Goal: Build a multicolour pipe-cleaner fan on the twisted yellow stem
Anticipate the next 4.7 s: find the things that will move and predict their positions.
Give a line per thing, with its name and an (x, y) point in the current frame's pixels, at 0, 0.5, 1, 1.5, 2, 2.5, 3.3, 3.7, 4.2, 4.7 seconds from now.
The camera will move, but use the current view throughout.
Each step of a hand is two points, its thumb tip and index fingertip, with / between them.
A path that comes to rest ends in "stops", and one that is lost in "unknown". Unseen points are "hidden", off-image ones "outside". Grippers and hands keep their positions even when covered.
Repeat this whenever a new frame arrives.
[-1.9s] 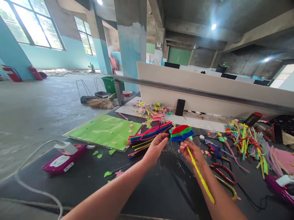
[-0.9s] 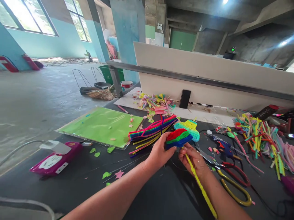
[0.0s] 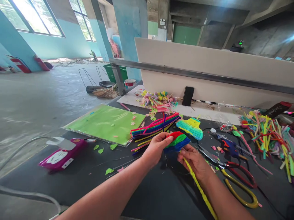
multicolour pipe-cleaner fan with yellow stem: (177, 142) (179, 149) (179, 154) (179, 156) (180, 157) (179, 153) (179, 156) (179, 156) (181, 152) (177, 152)
left hand: (172, 137)/(172, 138) (177, 142)/(177, 144) (181, 149)/(178, 151) (181, 152)/(179, 154) (181, 153)/(180, 154) (176, 141)/(179, 147) (180, 154)/(179, 155) (180, 154)/(178, 156) (173, 138)/(177, 145) (179, 149)/(179, 149)
right hand: (181, 152)/(180, 145) (192, 143)/(190, 144) (189, 153)/(188, 151) (190, 154)/(189, 151) (191, 155)/(190, 153) (192, 151)/(189, 148) (192, 155)/(186, 150) (191, 155)/(186, 149) (193, 152)/(189, 147) (191, 151)/(189, 149)

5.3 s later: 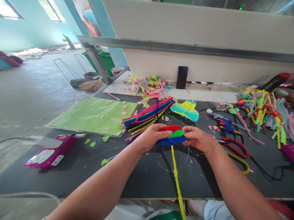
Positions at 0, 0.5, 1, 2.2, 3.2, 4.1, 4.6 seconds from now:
multicolour pipe-cleaner fan with yellow stem: (171, 136) (173, 137) (173, 139) (171, 134) (180, 122) (182, 121) (179, 120)
left hand: (173, 133)/(173, 133) (172, 131)/(174, 135) (173, 140)/(174, 139) (171, 133)/(173, 131) (168, 128)/(166, 129) (169, 128)/(169, 130) (172, 130)/(175, 129)
right hand: (185, 136)/(184, 133) (186, 136)/(184, 132) (186, 138)/(184, 134) (185, 136)/(185, 133) (194, 127)/(195, 123) (197, 125)/(199, 122) (193, 125)/(192, 121)

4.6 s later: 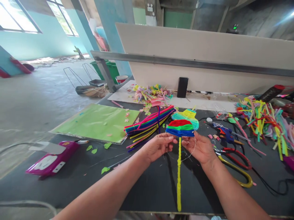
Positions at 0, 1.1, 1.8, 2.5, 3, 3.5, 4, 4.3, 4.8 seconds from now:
multicolour pipe-cleaner fan with yellow stem: (180, 129) (175, 129) (173, 129) (174, 128) (176, 127) (176, 129) (176, 129) (176, 128) (179, 128)
left hand: (173, 138)/(176, 138) (176, 141)/(174, 144) (175, 141)/(173, 143) (167, 135)/(166, 136) (167, 133)/(167, 135) (169, 135)/(170, 138) (170, 135)/(170, 138) (166, 130)/(171, 137) (166, 131)/(172, 138)
right hand: (193, 134)/(192, 130) (191, 134)/(189, 130) (187, 135)/(187, 133) (188, 134)/(188, 135) (191, 131)/(189, 134) (190, 131)/(188, 135) (189, 132)/(187, 135) (190, 131)/(187, 135) (183, 138)/(179, 141)

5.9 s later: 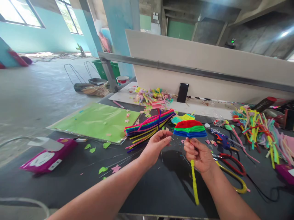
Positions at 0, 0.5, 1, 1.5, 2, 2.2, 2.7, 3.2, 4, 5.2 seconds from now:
multicolour pipe-cleaner fan with yellow stem: (190, 130) (182, 133) (190, 127) (172, 131) (175, 130) (175, 131) (178, 130) (177, 131) (181, 135) (180, 140)
left hand: (171, 138)/(172, 135) (171, 142)/(170, 134) (176, 145)/(176, 141) (175, 144)/(178, 142) (171, 139)/(174, 137) (171, 139)/(174, 139) (166, 133)/(167, 137) (165, 133)/(166, 137) (168, 135)/(168, 140) (169, 138)/(174, 131)
right hand: (191, 141)/(187, 141) (184, 144)/(180, 145) (190, 136)/(188, 138) (180, 143)/(178, 137) (182, 147)/(179, 144) (180, 150)/(175, 143) (180, 151)/(177, 140) (179, 152)/(175, 142) (190, 138)/(189, 131) (180, 146)/(182, 131)

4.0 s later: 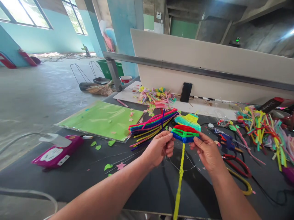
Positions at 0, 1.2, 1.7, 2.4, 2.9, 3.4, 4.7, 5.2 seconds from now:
multicolour pipe-cleaner fan with yellow stem: (185, 134) (184, 140) (185, 141) (183, 143) (181, 137) stops
blue hot glue gun: (228, 141) (228, 141) (228, 141) (228, 141) (228, 141) (225, 136) (224, 130) (222, 131)
left hand: (173, 134)/(172, 139) (173, 137)/(178, 130) (175, 139)/(180, 132) (175, 137)/(176, 141) (170, 132)/(170, 137) (169, 132)/(169, 136) (170, 131)/(169, 137) (169, 131)/(168, 139)
right hand: (194, 138)/(193, 131) (185, 145)/(186, 130) (184, 147)/(184, 133) (188, 139)/(189, 128) (197, 134)/(195, 129) (225, 138)/(230, 140) (234, 129)/(215, 129) (229, 130)/(217, 138)

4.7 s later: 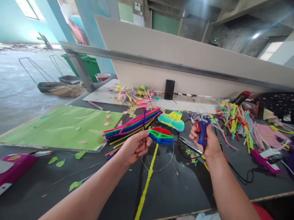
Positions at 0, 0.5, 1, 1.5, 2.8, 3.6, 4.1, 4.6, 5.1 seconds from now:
multicolour pipe-cleaner fan with yellow stem: (161, 136) (161, 136) (161, 136) (163, 141) (166, 152) stops
blue hot glue gun: (202, 125) (200, 127) (197, 128) (194, 129) (197, 129) (195, 125) (208, 128) (205, 129) (197, 131)
left hand: (150, 133)/(149, 139) (149, 132)/(148, 141) (149, 133)/(148, 137) (153, 137)/(155, 138) (188, 123)/(187, 125) (181, 129)/(177, 133) (167, 117)/(159, 124) (165, 116)/(159, 123) (170, 121)/(167, 124)
right hand: (211, 123)/(195, 125) (206, 125)/(197, 134) (202, 128)/(191, 135) (196, 132)/(188, 132) (190, 137)/(201, 124) (190, 134)/(199, 125) (200, 132)/(198, 128) (198, 136)/(194, 132) (188, 135)/(187, 136)

